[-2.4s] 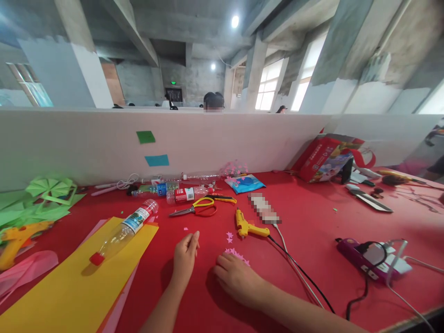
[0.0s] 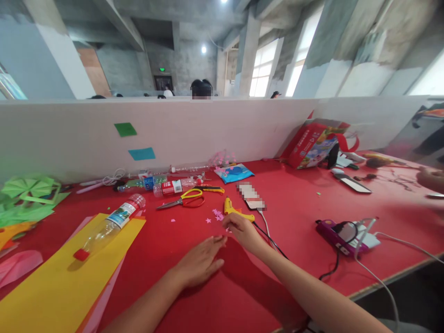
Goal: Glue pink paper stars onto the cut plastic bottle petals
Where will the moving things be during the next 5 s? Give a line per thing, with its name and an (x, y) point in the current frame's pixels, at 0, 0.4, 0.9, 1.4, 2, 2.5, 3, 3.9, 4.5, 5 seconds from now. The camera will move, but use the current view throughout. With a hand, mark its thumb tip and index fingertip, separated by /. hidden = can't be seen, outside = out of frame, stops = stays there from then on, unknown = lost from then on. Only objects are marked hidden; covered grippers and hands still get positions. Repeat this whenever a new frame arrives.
clear plastic bottle with red cap: (112, 226) (112, 226) (112, 226) (112, 226) (119, 216) (173, 224) (175, 224) (179, 225) (177, 223) (176, 223)
yellow and black utility knife: (211, 190) (211, 190) (211, 190) (211, 190) (212, 185) (213, 180) (204, 222) (199, 229) (195, 234) (195, 234)
left hand: (223, 261)/(228, 245) (216, 270)/(220, 259) (191, 261)/(196, 265) (204, 224)/(207, 216) (125, 221)/(115, 214) (169, 219)/(178, 224) (169, 223)/(179, 224) (173, 222)/(183, 223) (170, 222)/(176, 221) (171, 222)/(172, 220)
right hand: (231, 228)/(224, 230) (228, 235)/(221, 238) (216, 245)/(206, 250) (183, 238)/(173, 227) unknown

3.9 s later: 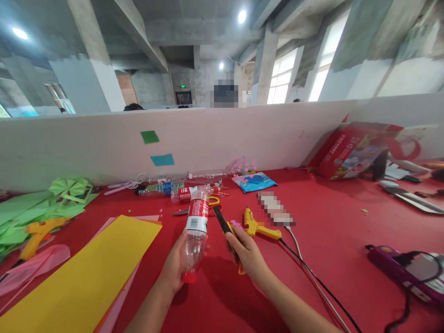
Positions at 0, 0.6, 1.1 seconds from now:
left hand: (189, 230)/(200, 232) (187, 229)/(192, 228) (188, 229)/(189, 227)

